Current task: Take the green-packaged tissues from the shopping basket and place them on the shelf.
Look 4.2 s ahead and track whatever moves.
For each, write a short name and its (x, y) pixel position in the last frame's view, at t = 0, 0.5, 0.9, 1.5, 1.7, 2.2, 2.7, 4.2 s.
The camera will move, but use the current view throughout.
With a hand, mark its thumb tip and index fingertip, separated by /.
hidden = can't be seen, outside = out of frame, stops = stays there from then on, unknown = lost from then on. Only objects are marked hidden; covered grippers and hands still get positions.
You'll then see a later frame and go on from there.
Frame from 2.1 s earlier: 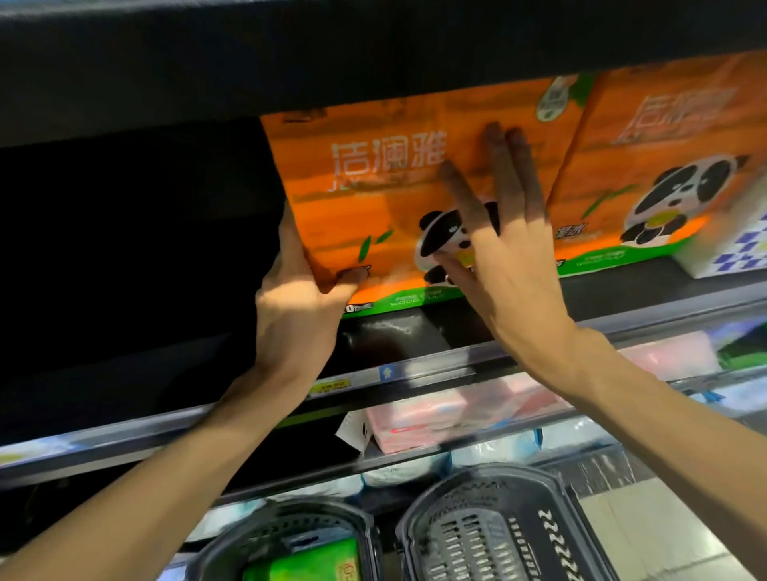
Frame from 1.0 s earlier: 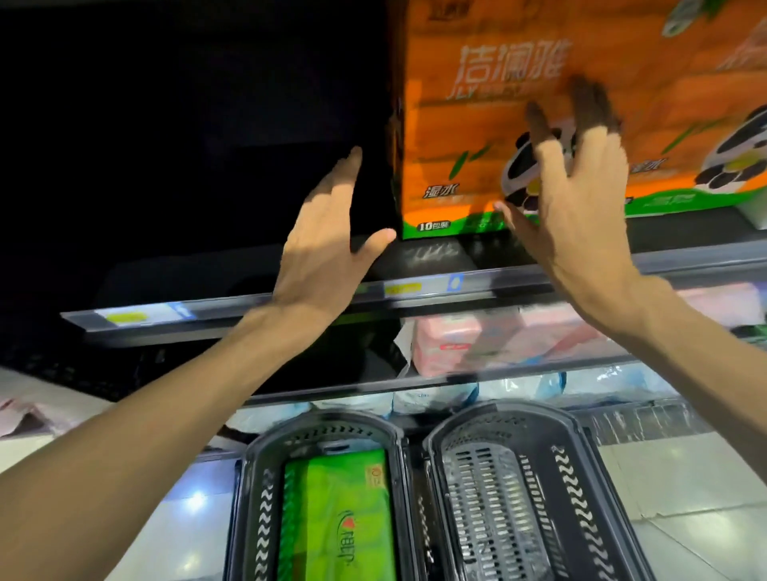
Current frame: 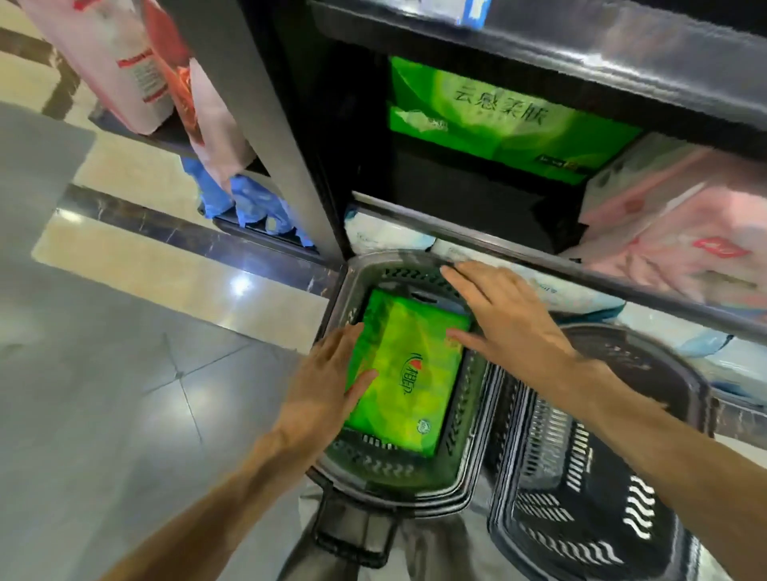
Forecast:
lime green 10-pack of tissues: (407, 371) (407, 371) (407, 371) (410, 373) (407, 374) (408, 373) (411, 379) (566, 316)
left hand: (377, 365)/(358, 321) (388, 362)/(383, 320) (393, 344)/(407, 309) (418, 340)/(433, 307) (420, 343)/(432, 302) (422, 340)/(418, 309) (425, 337)/(440, 294) (298, 192)/(287, 47)
right hand: (450, 333)/(453, 266) (416, 373)/(431, 321) (405, 390)/(447, 363) (399, 413)/(395, 449) (398, 409)/(388, 445) (400, 405)/(399, 434) (402, 425)/(408, 433) outside

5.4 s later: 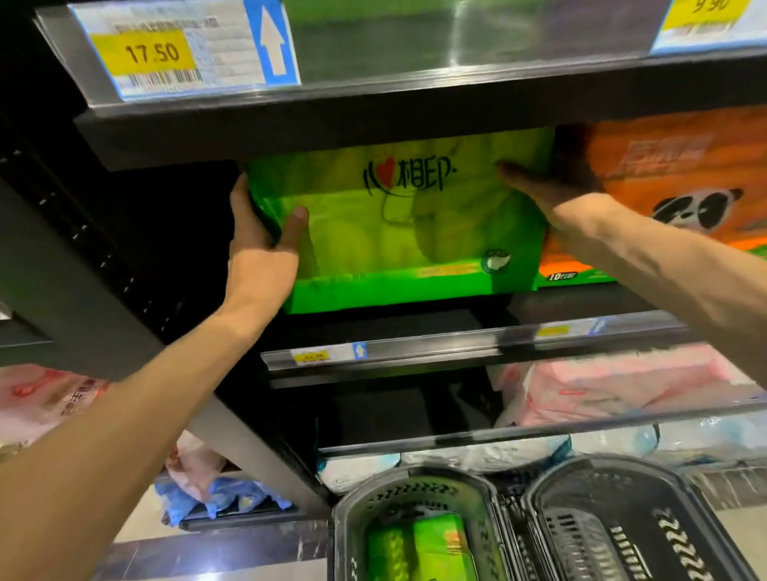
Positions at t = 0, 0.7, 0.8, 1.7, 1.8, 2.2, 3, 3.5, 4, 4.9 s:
lime green 10-pack of tissues: (401, 213) (401, 206) (400, 199) (392, 177) (391, 179) (389, 199) stops
lime green 10-pack of tissues: (419, 551) (419, 551) (419, 551) (419, 551) (419, 551) (419, 551) (419, 551) (419, 551) outside outside
left hand: (302, 210)/(250, 180) (347, 262)/(271, 216) (346, 253)/(271, 208) (340, 209)/(285, 177) (334, 210)/(289, 180) (361, 240)/(337, 202) (438, 511)/(437, 454) outside/(425, 558) (423, 570)/(421, 520) (424, 563)/(419, 520)
right hand: (487, 163)/(512, 148) (465, 245)/(513, 212) (459, 236)/(517, 197) (439, 194)/(499, 158) (440, 196)/(502, 159) (448, 248)/(475, 188) (481, 525)/(495, 440) outside/(470, 580) outside outside

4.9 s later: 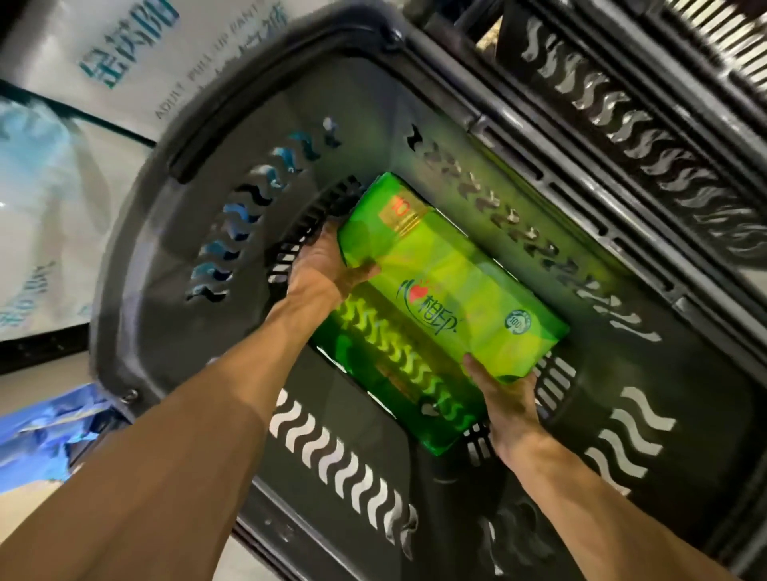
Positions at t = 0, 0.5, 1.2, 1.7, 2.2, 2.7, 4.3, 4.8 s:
lime green 10-pack of tissues: (429, 316) (429, 347) (448, 335) (449, 375) outside hidden hidden hidden
left hand: (378, 268)/(339, 223) (371, 303)/(341, 263) (381, 281)/(336, 248) (351, 300)/(288, 238) (208, 535)/(67, 349) unknown
right hand: (463, 357)/(497, 352) (479, 391)/(510, 376) (505, 384)/(541, 365) (534, 425)/(572, 387) outside/(746, 498) unknown

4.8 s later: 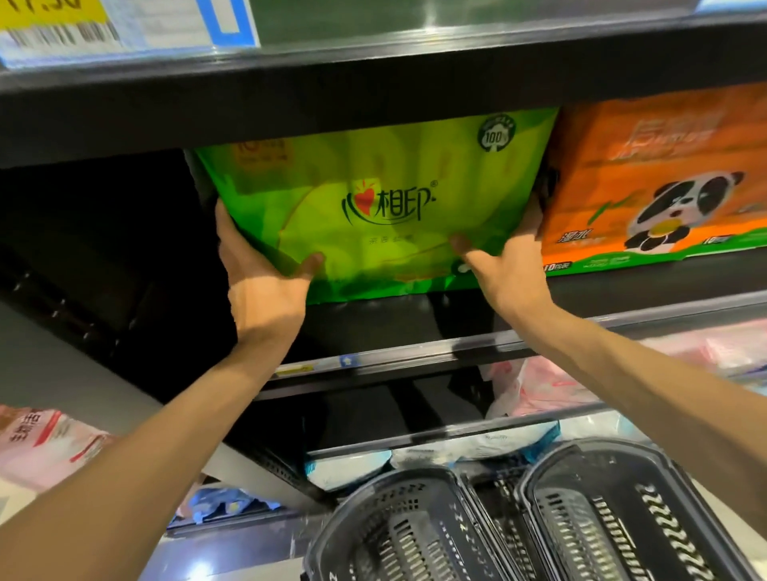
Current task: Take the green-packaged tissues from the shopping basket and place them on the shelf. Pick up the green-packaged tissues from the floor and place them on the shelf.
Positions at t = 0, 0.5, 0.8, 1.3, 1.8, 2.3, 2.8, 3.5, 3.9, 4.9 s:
lime green 10-pack of tissues: (381, 206) (388, 180) (392, 186) (385, 208) (385, 208) (385, 208) hidden hidden hidden hidden
left hand: (320, 257)/(223, 210) (333, 226)/(246, 180) (328, 231)/(245, 180) (333, 269)/(284, 203) outside/(95, 480) unknown
right hand: (455, 243)/(486, 248) (447, 203)/(516, 171) (451, 205)/(519, 167) (432, 257)/(472, 191) (313, 549)/(314, 347) unknown

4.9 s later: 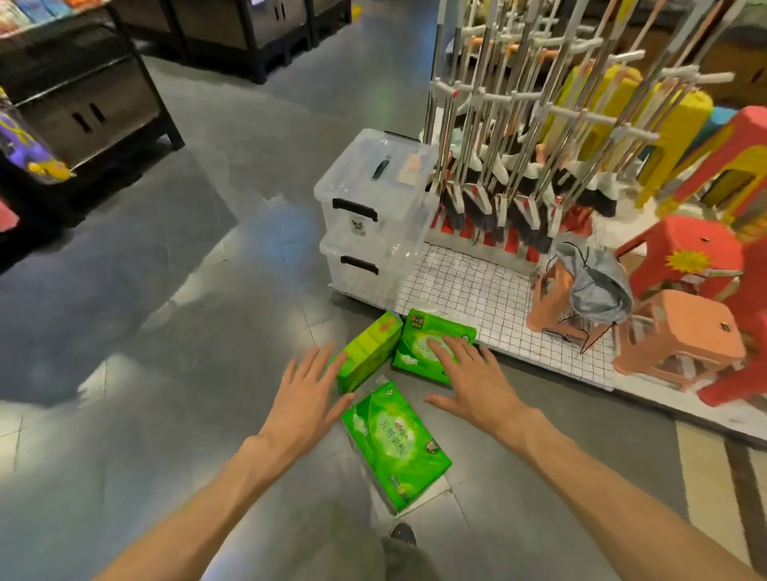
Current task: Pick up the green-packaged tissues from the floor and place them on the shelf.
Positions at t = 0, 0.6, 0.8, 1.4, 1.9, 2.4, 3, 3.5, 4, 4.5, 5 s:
green 6+2 tissue pack: (433, 347) (433, 347) (433, 347) (438, 344) (438, 348) (447, 355) (439, 324) (440, 265) (492, 254) (642, 442) outside
left hand: (353, 393)/(340, 364) (407, 311)/(399, 299) (420, 316)/(408, 312) (421, 341)/(403, 328) (421, 341)/(400, 329) (430, 345)/(410, 334) (423, 306)/(405, 298) (414, 242)/(392, 224) (459, 212)/(446, 181) (610, 380)/(598, 299) outside
right hand: (422, 395)/(430, 335) (437, 309)/(450, 290) (445, 317)/(458, 300) (450, 353)/(467, 340) (450, 354)/(464, 348) (464, 356)/(475, 353) (462, 324)/(482, 318) (467, 265)/(493, 253) (527, 260)/(589, 266) (727, 541)/outside unknown

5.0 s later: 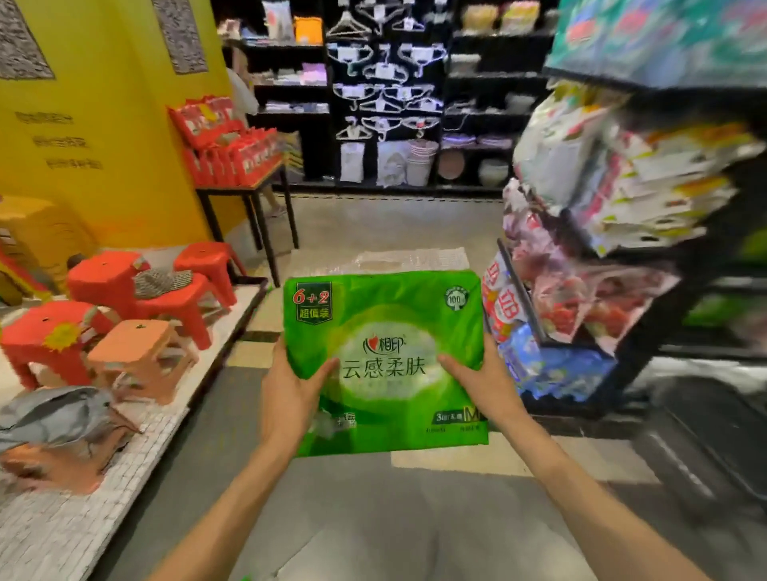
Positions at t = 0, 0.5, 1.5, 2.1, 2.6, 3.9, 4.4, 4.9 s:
green 6+2 tissue pack: (386, 363) (606, 336) outside outside outside outside outside outside
left hand: (340, 358)/(299, 332) (566, 311)/(535, 281) outside outside outside outside outside outside
right hand: (438, 357)/(462, 327) (669, 349)/(711, 342) outside outside outside outside outside outside

